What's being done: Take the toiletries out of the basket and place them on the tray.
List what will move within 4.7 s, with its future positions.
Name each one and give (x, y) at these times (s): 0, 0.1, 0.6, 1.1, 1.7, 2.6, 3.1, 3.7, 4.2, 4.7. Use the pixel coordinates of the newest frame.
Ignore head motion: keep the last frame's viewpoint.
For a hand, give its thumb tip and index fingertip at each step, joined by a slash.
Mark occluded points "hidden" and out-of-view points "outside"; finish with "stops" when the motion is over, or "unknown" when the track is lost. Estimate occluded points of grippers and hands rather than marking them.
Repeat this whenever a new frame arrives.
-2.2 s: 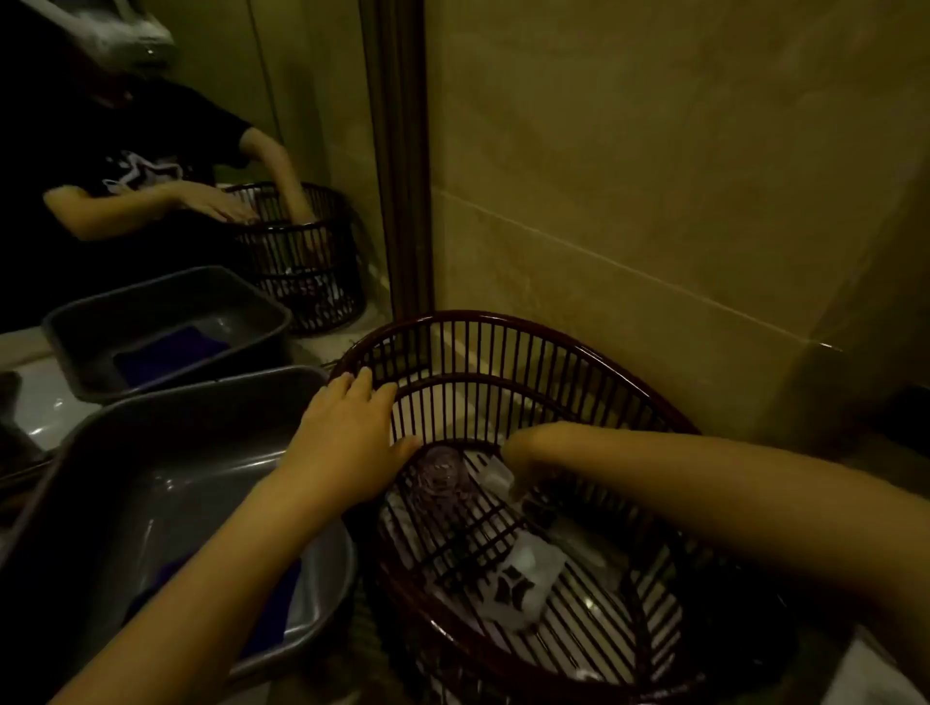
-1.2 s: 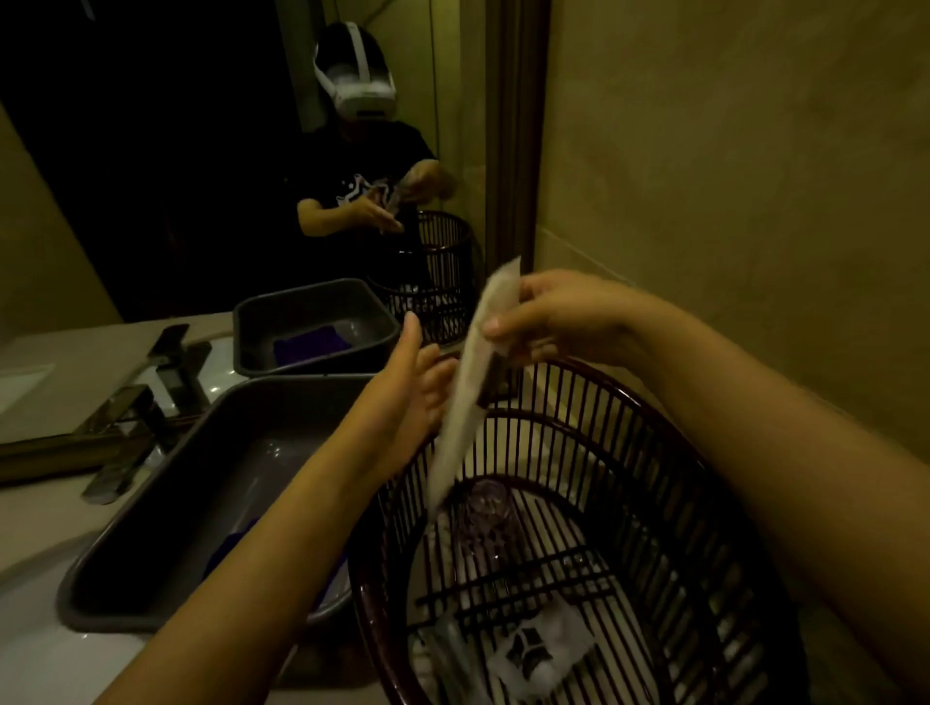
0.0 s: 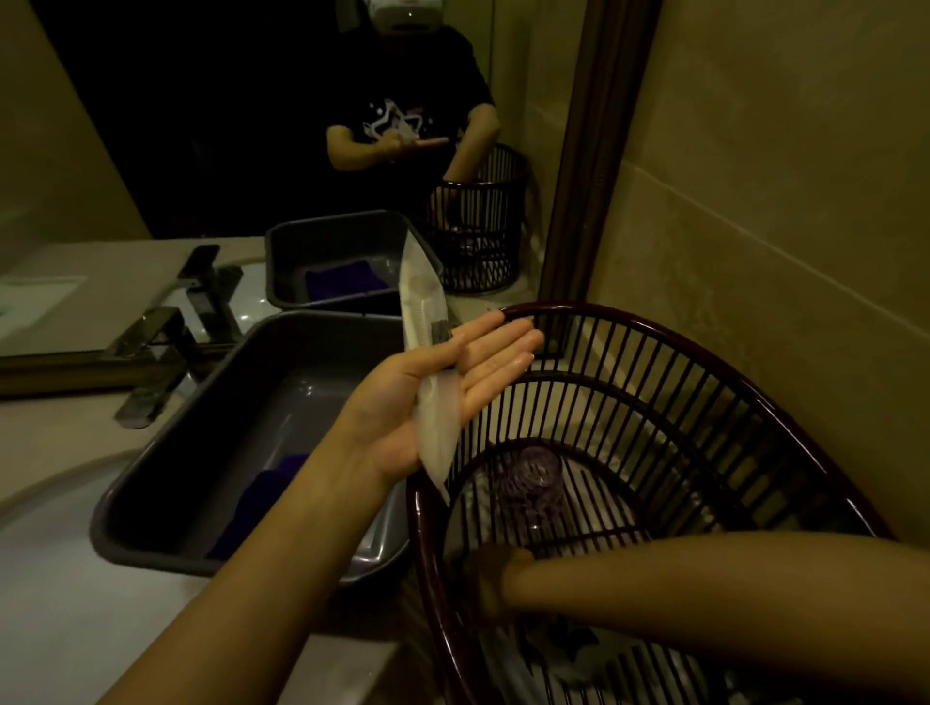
long white comb packet: (430, 363) (430, 361) (452, 349) (446, 392) (433, 370) outside outside outside outside outside
long white toothbrush packet: (505, 641) (503, 639) (529, 397) (558, 487) (481, 411) outside hidden outside outside outside
purple translucent cup: (530, 491) (530, 491) (530, 491) (530, 491) (527, 472) (106, 358) outside outside outside outside
left hand: (474, 347)/(515, 322) (474, 345)/(512, 318) (497, 326)/(551, 323) (522, 393)/(561, 353) (492, 333)/(501, 355) outside outside outside outside outside
right hand: (476, 597)/(472, 570) (476, 582)/(479, 570) (529, 268)/(526, 278) (550, 328)/(553, 342) (513, 498)/(523, 447) (44, 388)/(95, 244) outside outside outside outside

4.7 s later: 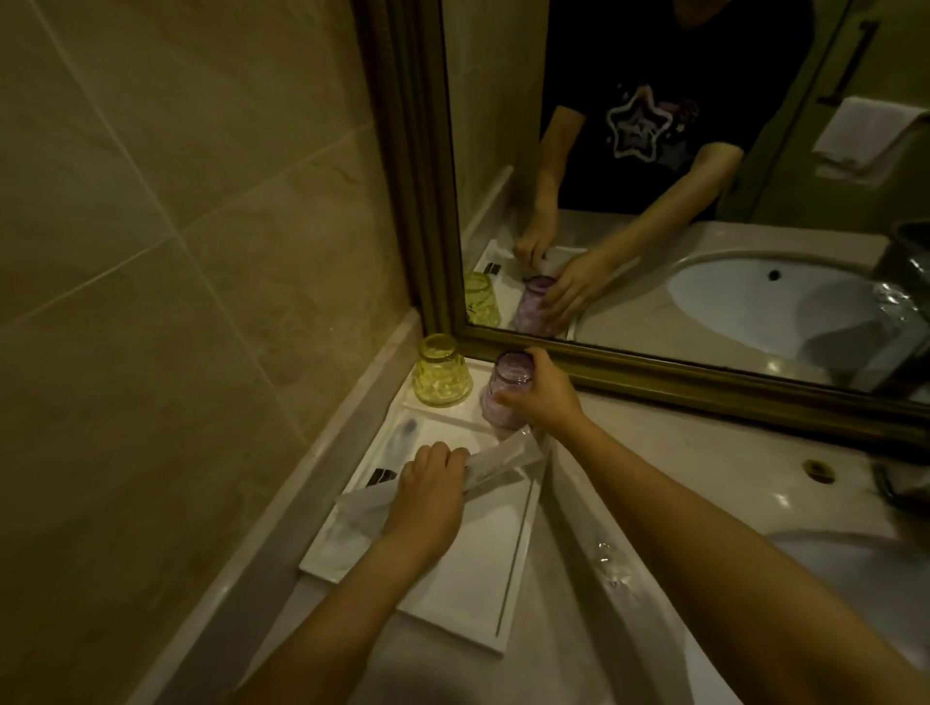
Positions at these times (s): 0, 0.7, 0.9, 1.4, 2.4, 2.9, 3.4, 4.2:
long white comb packet: (439, 478) (443, 477) (441, 468) (422, 480) (352, 549) (364, 557) (363, 532) (376, 528)
long white toothbrush packet: (448, 474) (452, 475) (460, 451) (455, 474) (412, 497) (420, 493) (409, 493) (410, 496)
left hand: (453, 479)/(466, 452) (456, 478)/(473, 453) (464, 450)/(468, 447) (452, 454)/(474, 462) (408, 557)/(403, 540) (409, 540)/(406, 536) (378, 539)/(373, 531) (371, 541)/(366, 529)
right hand: (490, 393)/(516, 357) (489, 387)/(517, 352) (550, 353)/(552, 351) (486, 402)/(469, 405) (473, 414)/(467, 417) (456, 430)/(453, 438) (447, 417)/(442, 412) (420, 460)/(421, 420)

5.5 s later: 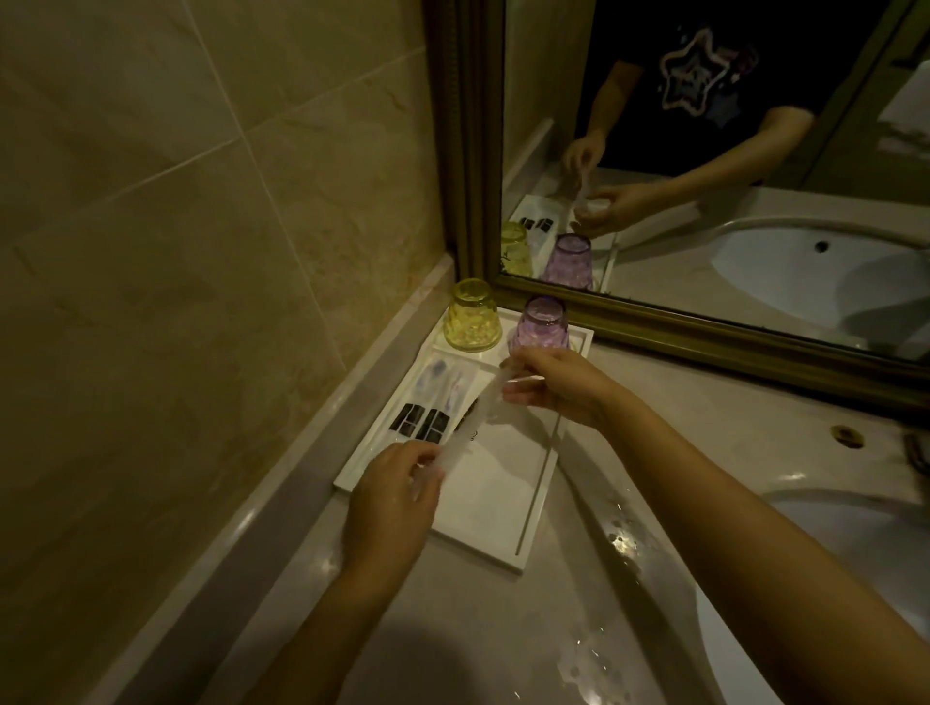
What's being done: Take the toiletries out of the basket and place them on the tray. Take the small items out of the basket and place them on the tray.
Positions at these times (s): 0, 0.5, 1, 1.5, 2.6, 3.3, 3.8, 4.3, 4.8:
left hand: (441, 468)/(443, 449) (476, 495)/(462, 449) (467, 486)/(463, 464) (470, 469)/(463, 447) (850, 607)/(807, 525) unknown
right hand: (506, 356)/(499, 366) (503, 375)/(499, 354) (495, 384)/(486, 367) (491, 381)/(488, 363) outside unknown

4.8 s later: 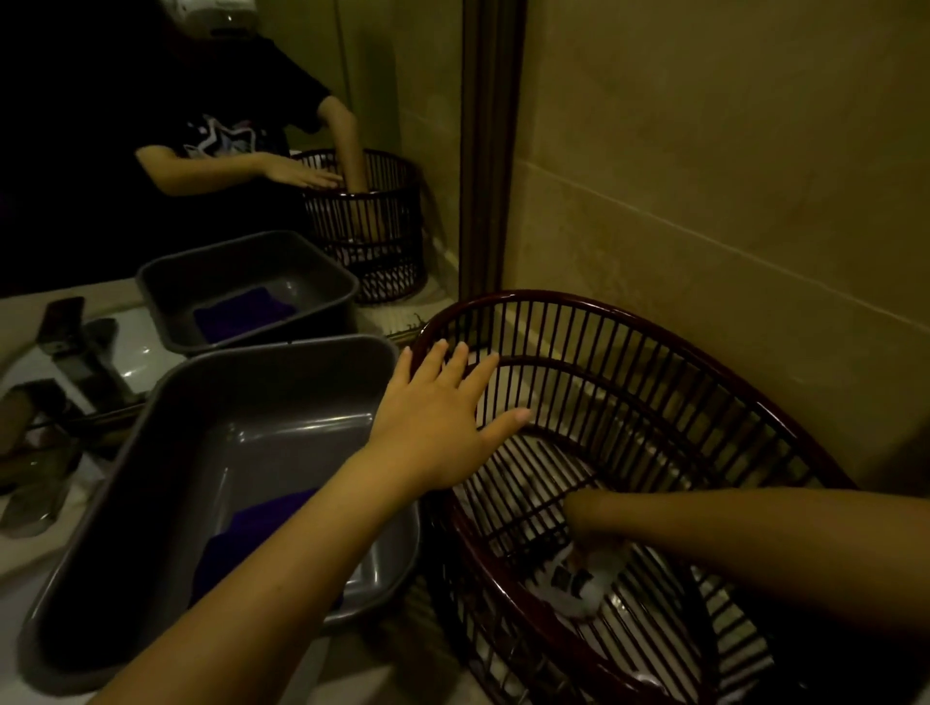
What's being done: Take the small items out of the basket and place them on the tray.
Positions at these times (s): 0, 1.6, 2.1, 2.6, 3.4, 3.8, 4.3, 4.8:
small white sachet with black label: (578, 579) hidden (558, 522) (528, 348) outside outside outside outside
small round wrapped soap: hidden hidden hidden (482, 322) outside hidden outside hidden
left hand: (526, 407)/(498, 340) (523, 410)/(497, 345) (520, 406)/(494, 347) (452, 310)/(473, 313) outside unknown

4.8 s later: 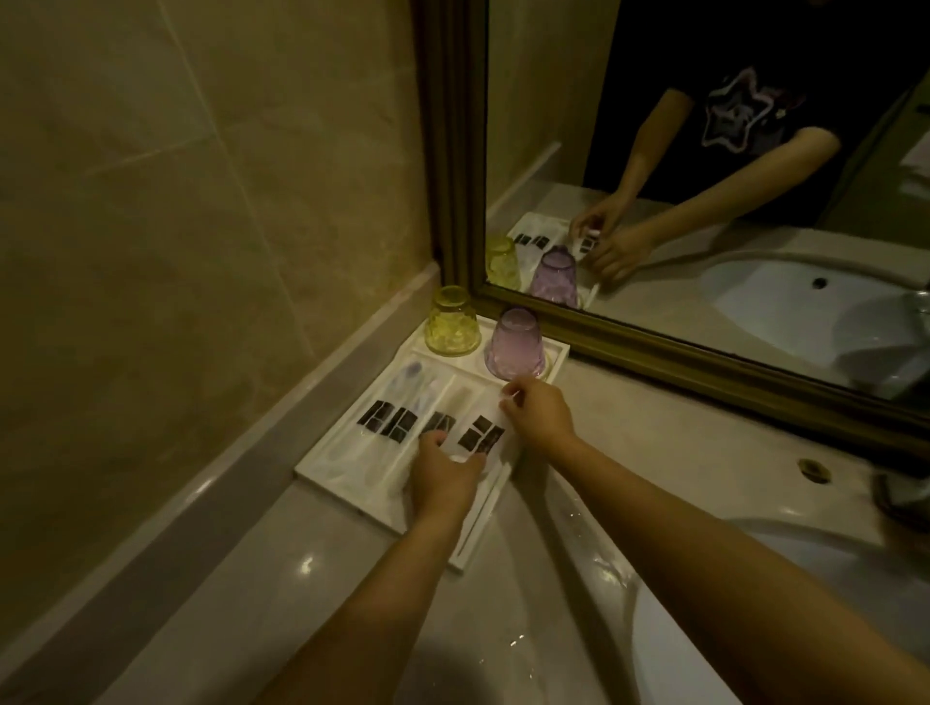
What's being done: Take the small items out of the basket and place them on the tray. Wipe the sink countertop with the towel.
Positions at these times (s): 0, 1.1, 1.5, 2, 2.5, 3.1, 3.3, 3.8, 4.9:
small round wrapped soap: hidden (444, 473) (454, 495) stops
left hand: (487, 452)/(450, 431) (444, 475)/(443, 449) (421, 486)/(443, 471) (444, 478)/(449, 479) (685, 544)/(685, 521) outside outside outside outside
right hand: (504, 395)/(503, 389) (436, 491)/(442, 454) (442, 503)/(463, 475) (482, 500)/(504, 458) (741, 616)/(771, 541) outside outside outside outside

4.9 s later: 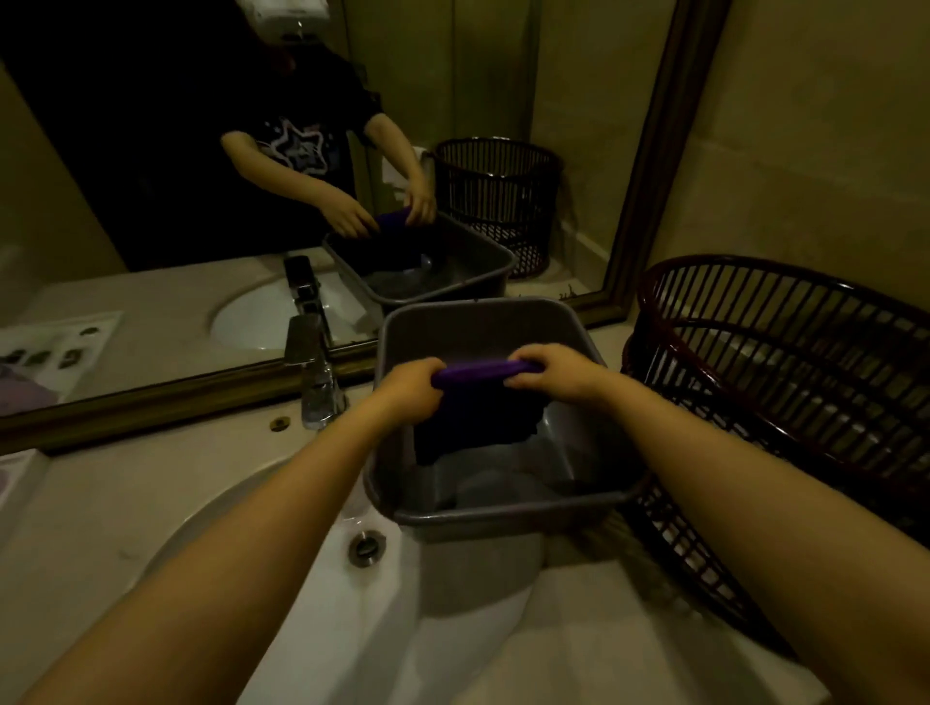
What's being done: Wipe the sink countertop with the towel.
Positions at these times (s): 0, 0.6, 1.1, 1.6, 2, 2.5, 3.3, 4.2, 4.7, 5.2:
purple towel: (480, 407) (242, 458) outside outside outside outside (73, 567) outside outside outside
left hand: (441, 388)/(451, 378) (163, 440)/(198, 420) outside outside outside outside outside outside outside outside
right hand: (505, 380)/(499, 374) (283, 399)/(285, 390) outside outside outside outside (11, 592)/(30, 542) outside outside outside

